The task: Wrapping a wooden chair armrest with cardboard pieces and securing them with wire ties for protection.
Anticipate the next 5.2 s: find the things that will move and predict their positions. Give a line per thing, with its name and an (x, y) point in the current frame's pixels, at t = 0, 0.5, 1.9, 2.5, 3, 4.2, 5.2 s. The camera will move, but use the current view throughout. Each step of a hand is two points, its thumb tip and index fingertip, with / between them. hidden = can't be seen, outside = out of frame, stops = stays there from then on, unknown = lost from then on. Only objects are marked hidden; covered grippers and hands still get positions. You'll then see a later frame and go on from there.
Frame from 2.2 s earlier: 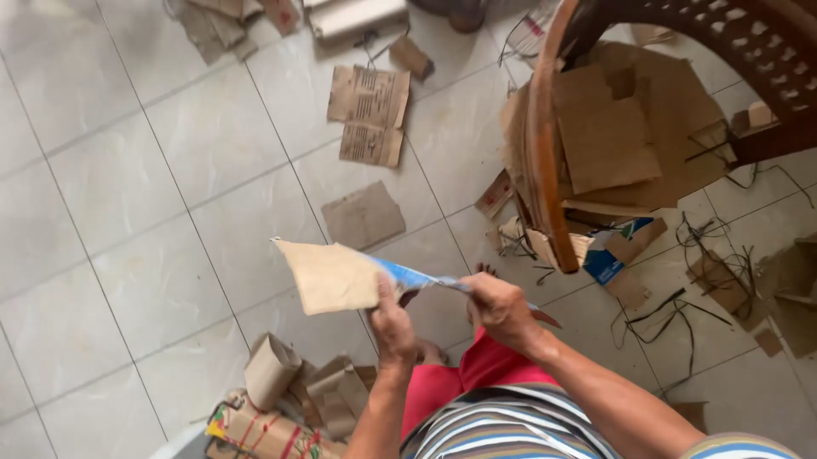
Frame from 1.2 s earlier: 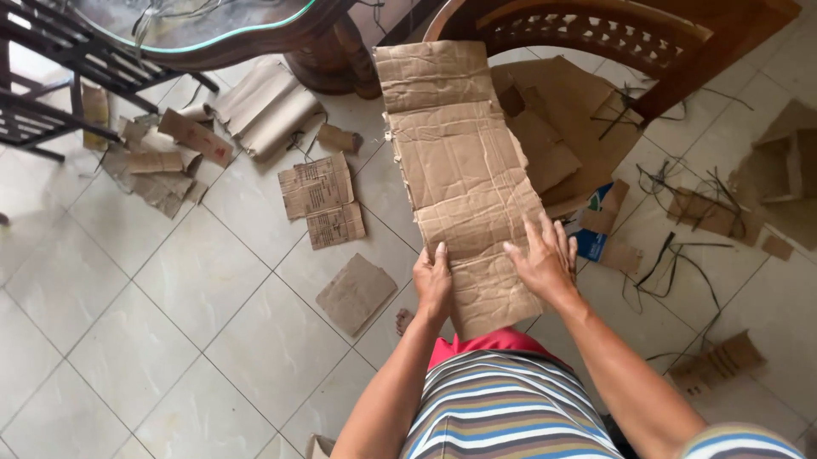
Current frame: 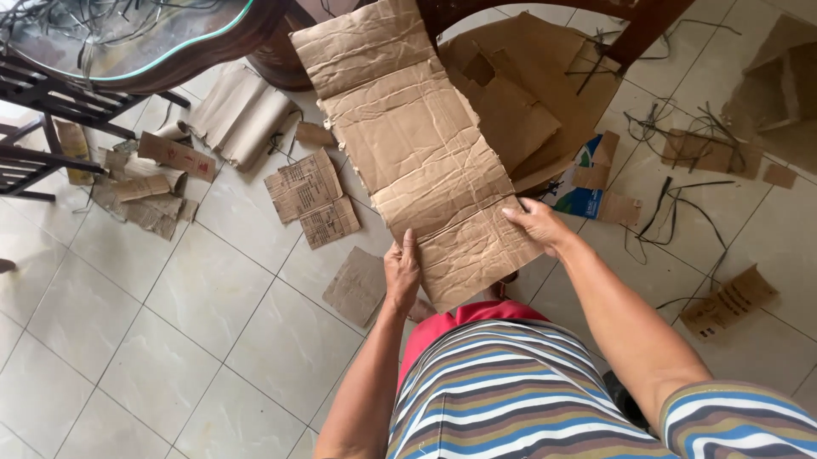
long cardboard sheet with blue AQUA print: (415, 153) (472, 212) (425, 143) (449, 137) (434, 150) (414, 163) (410, 137)
left hand: (410, 227)/(424, 236) (463, 204)/(449, 122) (378, 139)/(379, 151) (389, 155)/(388, 166) (384, 166)/(382, 178) (365, 143)/(362, 144) (379, 104)/(379, 76)
right hand: (495, 213)/(500, 199) (525, 161)/(510, 161) (512, 243)/(501, 230) (496, 287)/(488, 249) (512, 259)/(513, 232) (503, 264)/(484, 248) (489, 234)/(485, 246)

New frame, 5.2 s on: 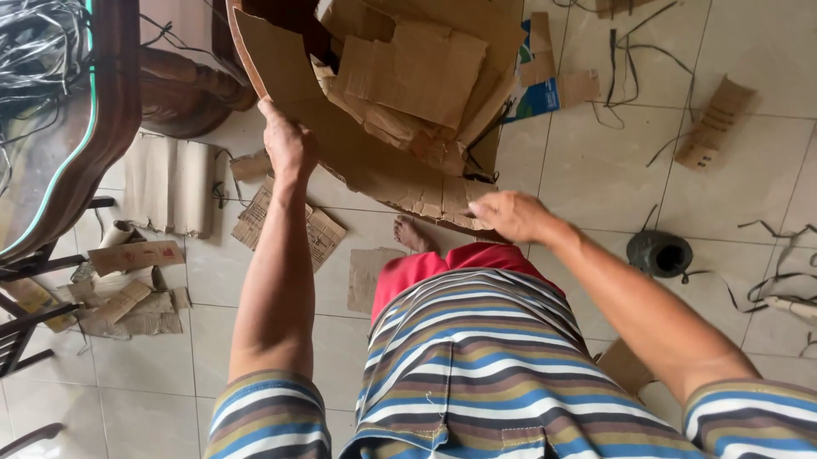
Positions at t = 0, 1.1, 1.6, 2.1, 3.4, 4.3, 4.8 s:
long cardboard sheet with blue AQUA print: (345, 147) (340, 134) (348, 140) (349, 132) (356, 149) (361, 148) (364, 174)
left hand: (295, 128)/(277, 99) (426, 214)/(426, 202) (430, 213)/(426, 190) (420, 234)/(411, 194) (354, 176)/(337, 156) (345, 139)/(332, 120) (373, 157)/(366, 149)
right hand: (474, 204)/(474, 212) (457, 226)/(446, 206) (452, 226)/(446, 194) (441, 238)/(439, 196) (408, 221)/(418, 195) (406, 223)/(415, 193) (388, 232)/(409, 210)

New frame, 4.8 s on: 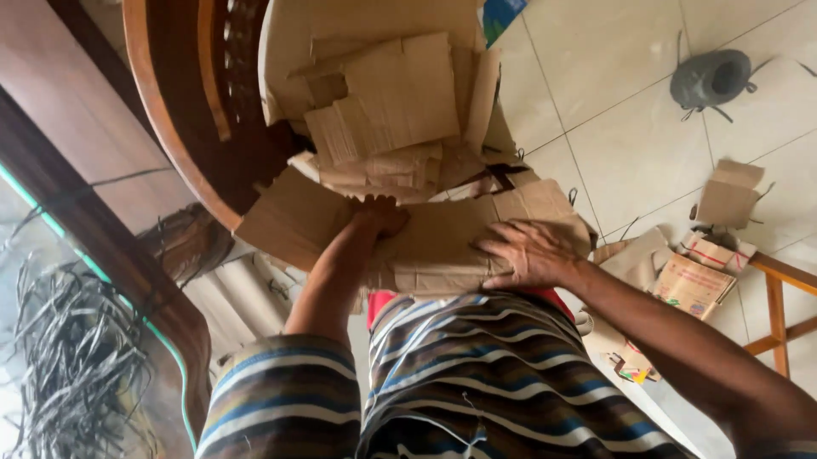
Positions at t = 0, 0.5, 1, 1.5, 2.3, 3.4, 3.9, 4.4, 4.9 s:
long cardboard sheet with blue AQUA print: (415, 236) (406, 261) (388, 238) (387, 236) (385, 236) (394, 226) (378, 229) (379, 224) (384, 222)
left hand: (408, 210)/(392, 201) (397, 238)/(383, 218) (363, 248)/(338, 244) (338, 243)/(316, 243) (351, 236)/(276, 255) (405, 251)/(362, 277) (401, 249)/(360, 279) (394, 243)/(364, 271) (393, 245)/(384, 265)
right hand: (485, 288)/(483, 246) (476, 307)/(464, 267) (484, 288)/(468, 243) (486, 284)/(468, 242) (466, 288)/(446, 249) (463, 203)/(467, 193) (502, 278)/(448, 246) (507, 270)/(456, 243) (507, 280)/(451, 243)

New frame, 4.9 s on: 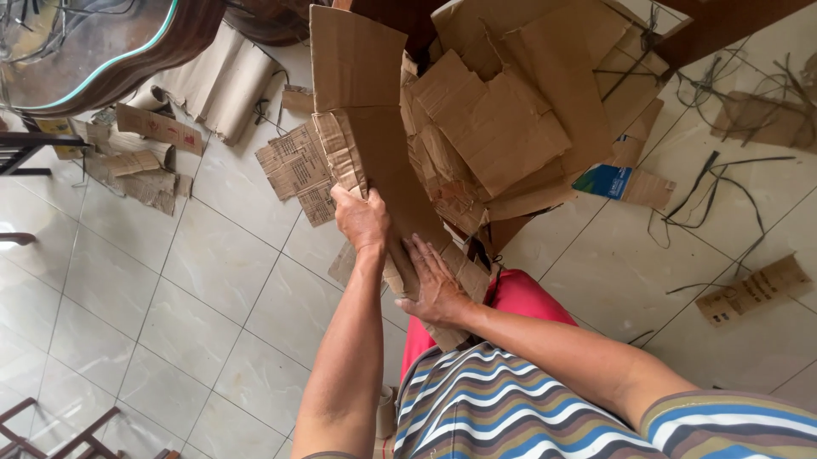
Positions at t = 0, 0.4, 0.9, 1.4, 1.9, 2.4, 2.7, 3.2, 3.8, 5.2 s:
long cardboard sheet with blue AQUA print: (389, 172) (384, 179) (379, 176) (384, 179) (395, 182) (403, 181) (398, 181) (392, 170) (329, 144) (419, 164)
left hand: (371, 191)/(349, 192) (369, 192)/(348, 191) (369, 193)/(344, 192) (370, 189)/(342, 188) (373, 192)/(338, 189) (380, 212)/(347, 212) (375, 237)/(351, 237) (366, 256)/(356, 249) (330, 273)/(326, 274) (436, 262)/(432, 257)
right hand: (397, 304)/(403, 239) (438, 275)/(450, 256) (442, 246)/(454, 246) (449, 243)/(454, 243) (486, 239)/(488, 238) (502, 238)/(503, 232) (520, 241)/(519, 236) (508, 233)/(505, 229) (443, 254)/(464, 226) (522, 227)/(550, 216)

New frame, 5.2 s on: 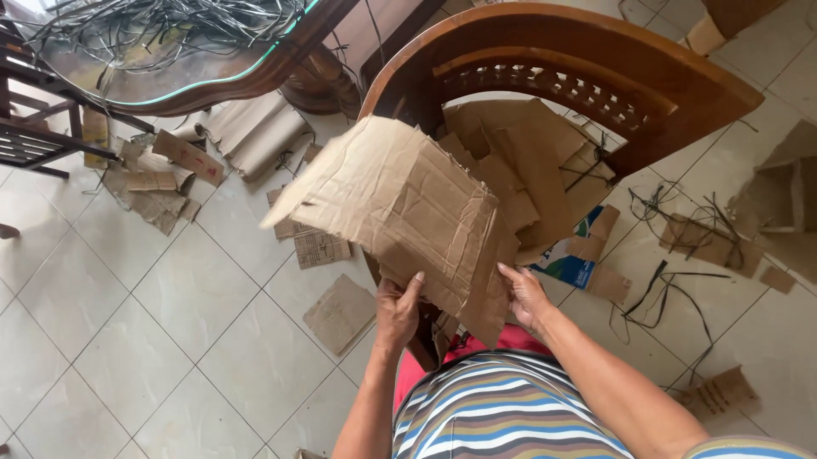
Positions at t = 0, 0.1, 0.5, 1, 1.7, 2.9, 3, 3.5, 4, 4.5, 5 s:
long cardboard sheet with blue AQUA print: (415, 210) (425, 200) (454, 209) (530, 238) (634, 143) (546, 182) stops
torn notched brown cardboard piece: (507, 191) (507, 191) (507, 191) (507, 191) (507, 191) (456, 203) (453, 200) (457, 193) (428, 202) (392, 249) (393, 249)
left hand: (419, 270)/(417, 268) (426, 273)/(426, 273) (447, 262)/(443, 262) (471, 289)/(458, 270) (417, 290)/(414, 276) (410, 266)/(402, 250) (410, 266)/(402, 250) (427, 260)/(408, 242) (391, 293)/(394, 268) (372, 328)/(385, 312) (384, 334)/(369, 316)
right hand: (493, 260)/(518, 263) (500, 268)/(508, 265) (547, 269)/(555, 253) (615, 292)/(637, 274) (687, 168)/(700, 144) (499, 227)/(501, 240) (500, 226)/(498, 237) (488, 228)/(484, 236) (452, 268)/(445, 284) (458, 254)/(466, 250) (443, 273)/(455, 267)

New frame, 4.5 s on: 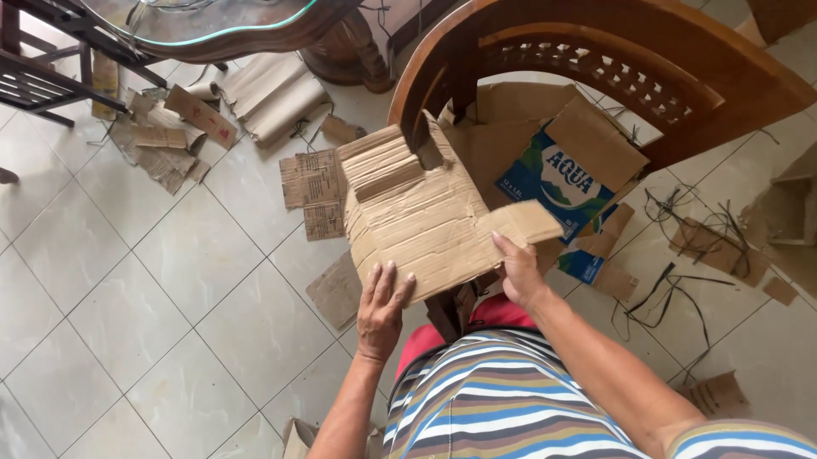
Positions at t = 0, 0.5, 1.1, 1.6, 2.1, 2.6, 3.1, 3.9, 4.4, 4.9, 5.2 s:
torn notched brown cardboard piece: (421, 217) (425, 219) (429, 229) (424, 227) (434, 239) (430, 242) (426, 245) (430, 244) (470, 201) (423, 224) (427, 234)
left hand: (399, 292)/(414, 277) (406, 301)/(390, 283) (351, 269)/(338, 265) (367, 285)/(358, 284) (417, 309)/(413, 310) (432, 318)/(425, 315) (440, 318)/(435, 318) (434, 330)/(432, 326) (475, 277)/(478, 261) (400, 260)/(397, 256) (389, 264)/(384, 258)
right hand: (491, 226)/(498, 224) (473, 244)/(484, 241) (508, 267)/(503, 267) (513, 250)/(521, 249) (498, 256)/(508, 253) (492, 270)/(515, 259) (458, 281)/(467, 274) (448, 283)/(453, 266) (463, 280)/(452, 295) (477, 249)/(496, 248) (506, 240)/(520, 234)

